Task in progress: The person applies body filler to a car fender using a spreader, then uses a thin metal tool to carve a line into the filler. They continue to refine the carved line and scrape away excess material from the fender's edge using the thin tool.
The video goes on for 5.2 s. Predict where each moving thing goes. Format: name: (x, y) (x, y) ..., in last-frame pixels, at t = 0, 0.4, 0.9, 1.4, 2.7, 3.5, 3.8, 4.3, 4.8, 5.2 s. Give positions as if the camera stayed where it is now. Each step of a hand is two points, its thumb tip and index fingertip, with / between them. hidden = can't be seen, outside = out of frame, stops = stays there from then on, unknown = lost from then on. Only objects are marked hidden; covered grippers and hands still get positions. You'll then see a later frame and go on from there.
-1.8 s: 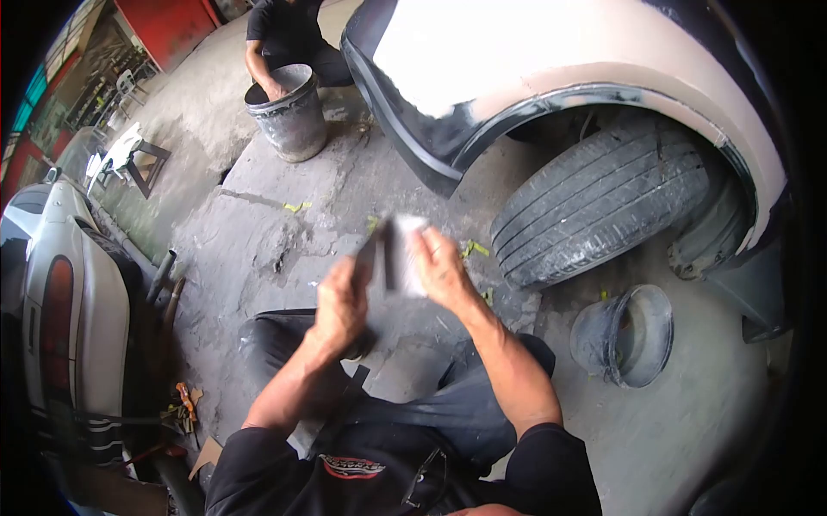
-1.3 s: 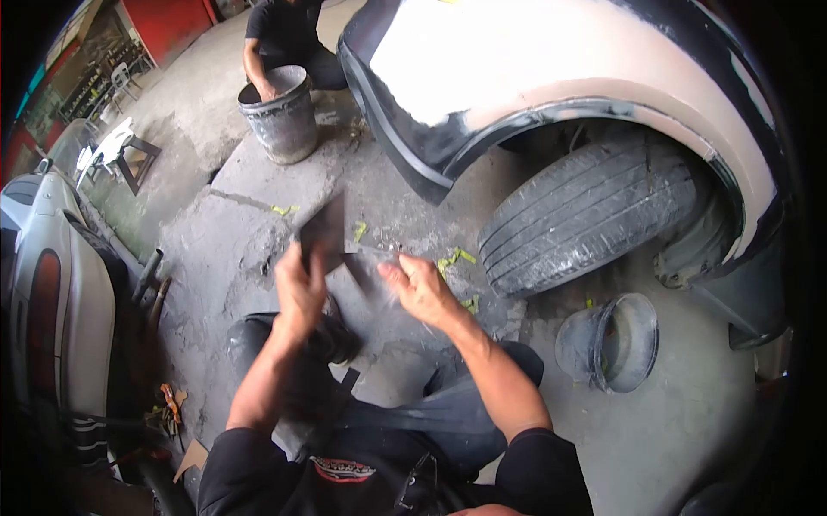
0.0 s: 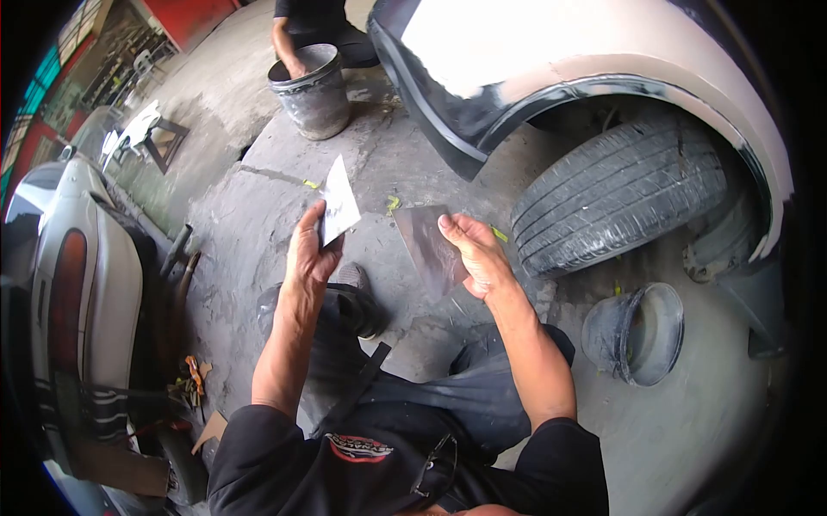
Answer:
metal spreader with pink filler edge: (339, 203) (363, 224) (347, 232) (345, 235) (389, 258) (360, 220) (350, 223) (371, 238) (368, 236) (444, 238)
shiny rectangular metal spreader: (430, 248) (422, 211) (394, 235) (417, 218) (419, 222) (439, 229) (417, 221) (422, 205) (464, 208) (457, 210)
left hand: (324, 209)/(337, 209) (354, 231)/(361, 236) (340, 216)/(336, 221) (335, 218)/(331, 223) (380, 259)/(383, 263) (368, 243)/(368, 243) (369, 244)/(364, 246) (374, 254)/(378, 262) (363, 240)/(364, 241) (410, 276)/(419, 255)
right hand: (439, 221)/(428, 221) (421, 224)/(425, 209) (408, 249)/(401, 238) (432, 236)/(430, 225) (425, 225)/(430, 219) (441, 238)/(445, 229) (434, 229)/(441, 223) (434, 222)/(438, 216) (478, 196)/(475, 202) (468, 199)/(467, 206)

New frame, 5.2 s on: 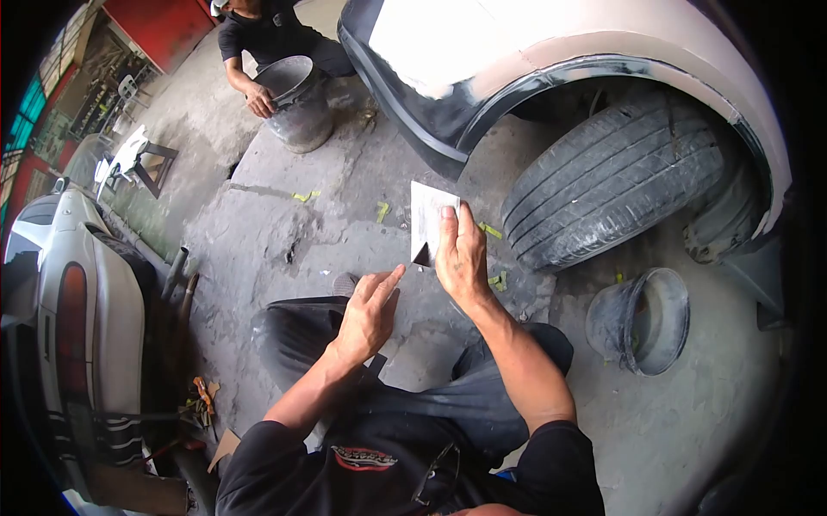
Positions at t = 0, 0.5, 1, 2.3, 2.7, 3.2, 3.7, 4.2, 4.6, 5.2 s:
metal spreader with pink filler edge: (423, 250) (372, 252) (342, 185) (417, 208) (404, 201) (408, 202) (413, 204) (416, 208) stops
shiny rectangular metal spreader: (434, 219) (457, 209) (399, 283) (578, 117) (608, 77) (588, 80) (602, 77) (590, 79) (566, 84) (571, 83)
left hand: (392, 291)/(400, 269) (367, 269)/(368, 253) (343, 202)/(337, 180) (407, 221)/(409, 217) (395, 216)/(404, 203) (397, 219)/(403, 210) (400, 220)/(407, 208) (405, 221)/(409, 213) stops
right hand: (444, 208)/(445, 214) (470, 195)/(469, 188) (387, 267)/(389, 249) (583, 106)/(599, 105) (618, 54)/(621, 48) (594, 60)/(596, 55) (601, 57)/(605, 48) (599, 55)/(600, 45) (574, 55)/(577, 43) (576, 61)/(577, 54)

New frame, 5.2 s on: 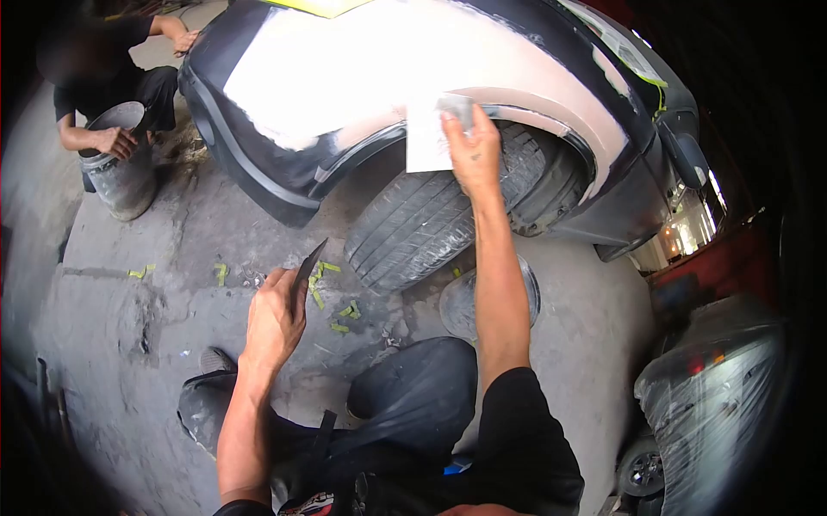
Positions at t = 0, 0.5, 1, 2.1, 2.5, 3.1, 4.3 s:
metal spreader with pink filler edge: (309, 267) (307, 266) (307, 267) (309, 281) (298, 280) stops
shiny rectangular metal spreader: (438, 133) (433, 134) (414, 132) (333, 237) (319, 233) stops
thin metal blade tool: hidden hidden hidden (501, 138) (506, 150) (444, 183) (406, 126)
left hand: (301, 284)/(301, 273) (300, 284)/(298, 275) (301, 286)/(301, 278) (306, 279)/(311, 298) (294, 277)/(305, 288) (294, 276)/(302, 282) (298, 276)/(309, 289)
right hand: (446, 115)/(446, 108) (439, 116)/(439, 104) (425, 114)/(430, 103) (501, 143)/(509, 146) (514, 166)/(520, 166) (443, 202)/(433, 188) (420, 156)/(423, 140)

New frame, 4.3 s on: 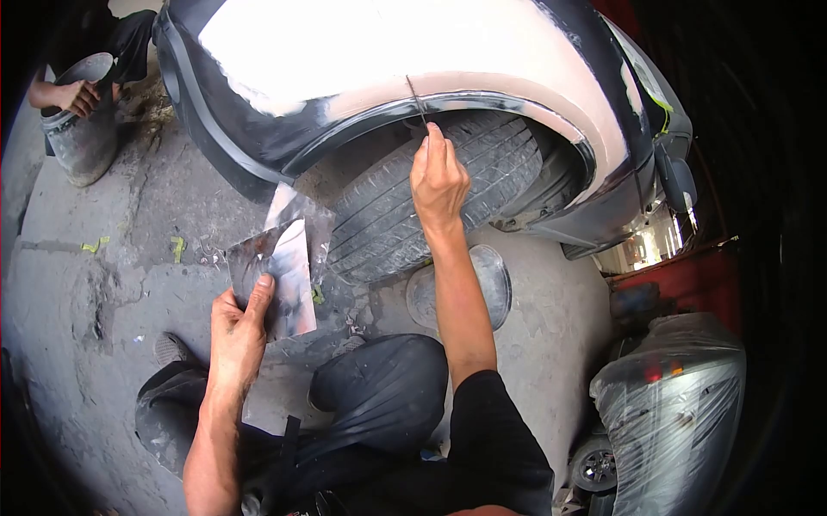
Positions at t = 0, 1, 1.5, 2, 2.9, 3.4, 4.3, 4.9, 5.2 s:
shiny rectangular metal spreader: (301, 218) (301, 216) (302, 214) (302, 214) (302, 216) (306, 217) (303, 220) (319, 217) (315, 219)
left hand: (269, 280)/(281, 293) (269, 280)/(282, 292) (271, 277)/(283, 291) (271, 280)/(281, 293) (272, 280)/(284, 297) (274, 280)/(286, 305) (268, 290)/(279, 309) (280, 282)/(289, 291) (280, 282)/(282, 288)

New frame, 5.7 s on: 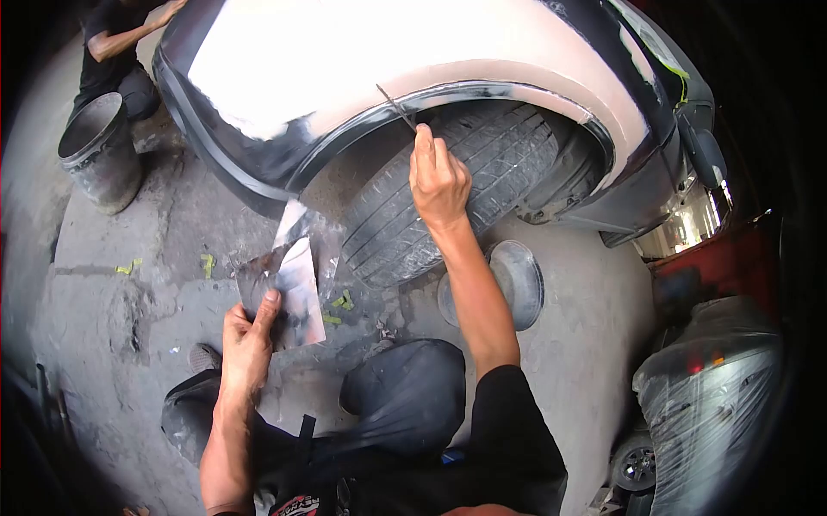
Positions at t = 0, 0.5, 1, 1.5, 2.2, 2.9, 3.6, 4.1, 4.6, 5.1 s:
thin metal blade tool: (397, 108) (401, 113) (409, 125) (397, 110) (396, 107) (398, 108) (394, 108) (375, 80) (378, 87) (391, 100)
right hand: (423, 149)/(426, 126) (424, 147)/(427, 126) (428, 169)/(434, 143) (418, 150)/(425, 125) (418, 149)/(422, 125) (418, 150)/(423, 128) (416, 153)/(422, 128) (400, 129)/(401, 92) (412, 142)/(399, 102) (420, 149)/(407, 115)

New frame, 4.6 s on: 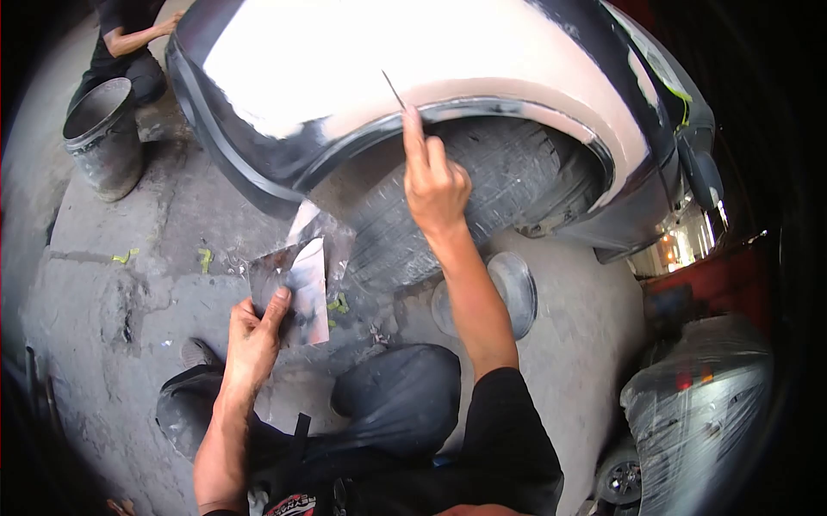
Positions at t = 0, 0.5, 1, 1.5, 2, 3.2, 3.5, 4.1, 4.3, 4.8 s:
metal spreader with pink filler edge: (288, 293) (285, 292) (286, 294) (285, 295) (288, 294) (276, 293) (265, 300) (280, 294) stops
shiny rectangular metal spreader: (323, 233) (319, 230) (320, 236) (320, 235) (322, 235) (304, 231) (294, 233) (312, 233) (312, 232) (306, 232)
thin metal blade tool: (397, 95) (407, 109) (405, 109) (410, 117) (406, 110) (405, 101) (439, 146) (398, 92) (397, 93) (447, 187)
left hand: (288, 297)/(294, 305) (283, 295)/(292, 303) (284, 298)/(288, 311) (283, 296)/(292, 308) (287, 298)/(294, 308) (272, 294)/(283, 309) (262, 302)/(273, 312) (279, 292)/(287, 296) (279, 292)/(288, 295) (270, 294)/(283, 296)
right hand: (425, 152)/(416, 112) (431, 159)/(423, 125) (434, 160)/(423, 126) (435, 162)/(427, 132) (433, 161)/(425, 127) (430, 152)/(422, 116) (456, 193)/(452, 164) (421, 148)/(416, 109) (423, 150)/(417, 109) (452, 227)/(458, 199)

